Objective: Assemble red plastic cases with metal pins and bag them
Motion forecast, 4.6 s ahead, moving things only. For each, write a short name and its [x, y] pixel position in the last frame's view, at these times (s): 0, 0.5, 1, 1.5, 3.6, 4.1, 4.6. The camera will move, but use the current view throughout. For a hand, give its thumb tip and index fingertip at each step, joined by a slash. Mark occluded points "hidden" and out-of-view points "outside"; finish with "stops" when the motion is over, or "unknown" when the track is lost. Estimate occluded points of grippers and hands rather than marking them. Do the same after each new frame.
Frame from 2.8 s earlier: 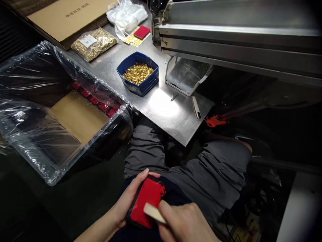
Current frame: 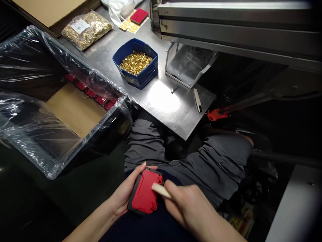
red and black plastic case: [145, 192] [144, 188] [143, 187] [143, 165] [146, 156] [132, 167] [135, 154]
beige semicircular scraper: [161, 190] [155, 183] [179, 144] [165, 103] stops
orange air blow gun: [216, 115] [216, 115] [216, 115] [216, 115] [175, 174] [176, 193] [218, 142]
left hand: [149, 162]/[157, 167] [148, 162]/[157, 166] [142, 159]/[154, 160] [136, 143]/[146, 142] [149, 161]/[141, 142] [132, 156]/[142, 154] [133, 145]/[132, 133]
right hand: [162, 198]/[161, 198] [161, 195]/[161, 196] [178, 142]/[181, 150] [163, 148]/[161, 155] [188, 190]/[191, 187] [189, 196]/[193, 193] [228, 140]/[218, 133]

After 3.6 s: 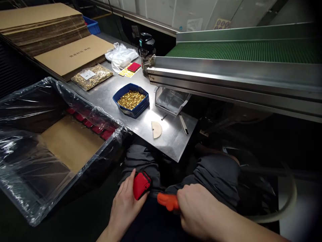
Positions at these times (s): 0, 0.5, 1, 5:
red and black plastic case: [141, 185] [127, 199] [128, 183] [148, 130]
orange air blow gun: [170, 201] [172, 223] [203, 163] [203, 137]
left hand: [145, 189]/[136, 170] [127, 186]/[138, 183] [129, 174]/[128, 161] unknown
right hand: [183, 218]/[186, 215] [185, 224]/[189, 221] [211, 161]/[203, 154] [194, 128]/[192, 126]

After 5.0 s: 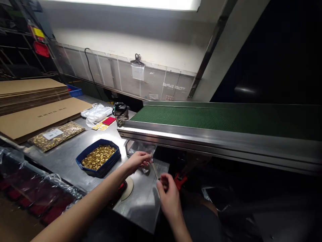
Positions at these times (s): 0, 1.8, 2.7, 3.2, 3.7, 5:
red and black plastic case: [120, 193] [120, 193] outside outside outside outside
small clear plastic bag: [152, 167] outside outside outside outside outside

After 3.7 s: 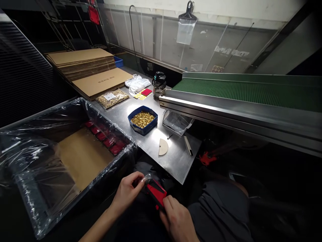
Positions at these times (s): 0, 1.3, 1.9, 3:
red and black plastic case: [156, 192] [148, 210] [151, 211] [156, 217]
small clear plastic bag: [151, 183] [152, 210] [155, 210] [158, 216]
left hand: [146, 179]/[145, 183] [147, 195]/[151, 185] [151, 211]/[152, 186] [147, 213]/[147, 218]
right hand: [164, 209]/[161, 207] [165, 223]/[163, 208] [169, 218]/[169, 221] [159, 237]/outside

